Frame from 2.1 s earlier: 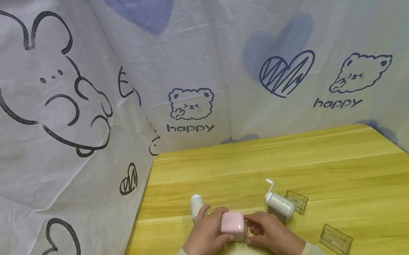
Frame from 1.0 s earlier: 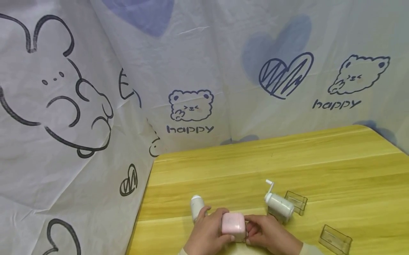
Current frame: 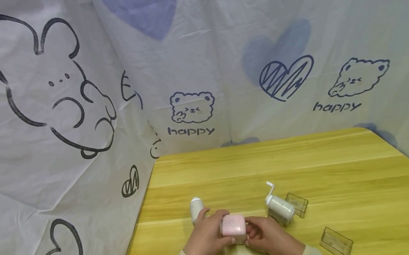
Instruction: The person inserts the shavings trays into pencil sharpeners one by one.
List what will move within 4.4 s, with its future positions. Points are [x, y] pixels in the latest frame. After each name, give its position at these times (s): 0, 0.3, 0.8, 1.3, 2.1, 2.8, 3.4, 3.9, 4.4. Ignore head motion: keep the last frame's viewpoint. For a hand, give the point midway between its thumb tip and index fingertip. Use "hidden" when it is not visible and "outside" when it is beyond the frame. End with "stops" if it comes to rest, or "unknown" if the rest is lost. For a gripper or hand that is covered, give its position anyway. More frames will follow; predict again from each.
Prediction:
pink pencil sharpener: [234, 229] [234, 225] [238, 221] stops
pale gray pencil sharpener: [197, 209] [197, 209] [197, 209] [201, 211] [201, 212] [201, 212] [201, 211] [205, 212] [205, 212]
gray pencil sharpener with white crank: [281, 209] [281, 209] [281, 209] [279, 209] [277, 207] [276, 196] stops
left hand: [229, 221] [230, 212] [213, 201] [210, 206] [209, 212] [208, 211] [205, 207] stops
right hand: [239, 227] [241, 221] [252, 207] [267, 194] [268, 203] [273, 193] [279, 191] [296, 202] unknown

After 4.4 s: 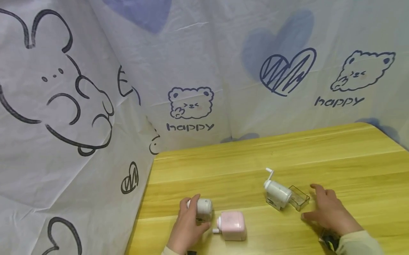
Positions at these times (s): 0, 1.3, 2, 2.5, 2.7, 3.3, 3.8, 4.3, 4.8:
pale gray pencil sharpener: [204, 209] [201, 207] [212, 217] [229, 240] [230, 242] [229, 240] [230, 235] [231, 237] [228, 239]
clear plastic shavings tray: [298, 198] [296, 200] [307, 193] [298, 180] [294, 181] [296, 185] [287, 195] [276, 217] [266, 227]
left hand: [204, 204] [199, 202] [208, 204] [227, 231] [229, 235] [229, 234] [231, 232] [230, 233] [226, 235]

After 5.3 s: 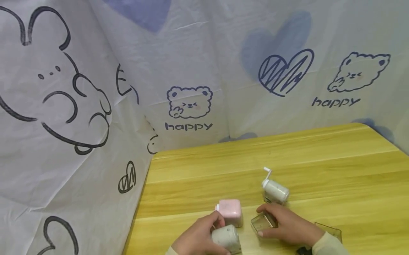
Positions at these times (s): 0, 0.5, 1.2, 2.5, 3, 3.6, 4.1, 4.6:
clear plastic shavings tray: [263, 225] [262, 227] [258, 232] [250, 240] stops
right hand: [254, 218] [259, 222] [255, 228] [250, 236] [249, 236] [248, 234] stops

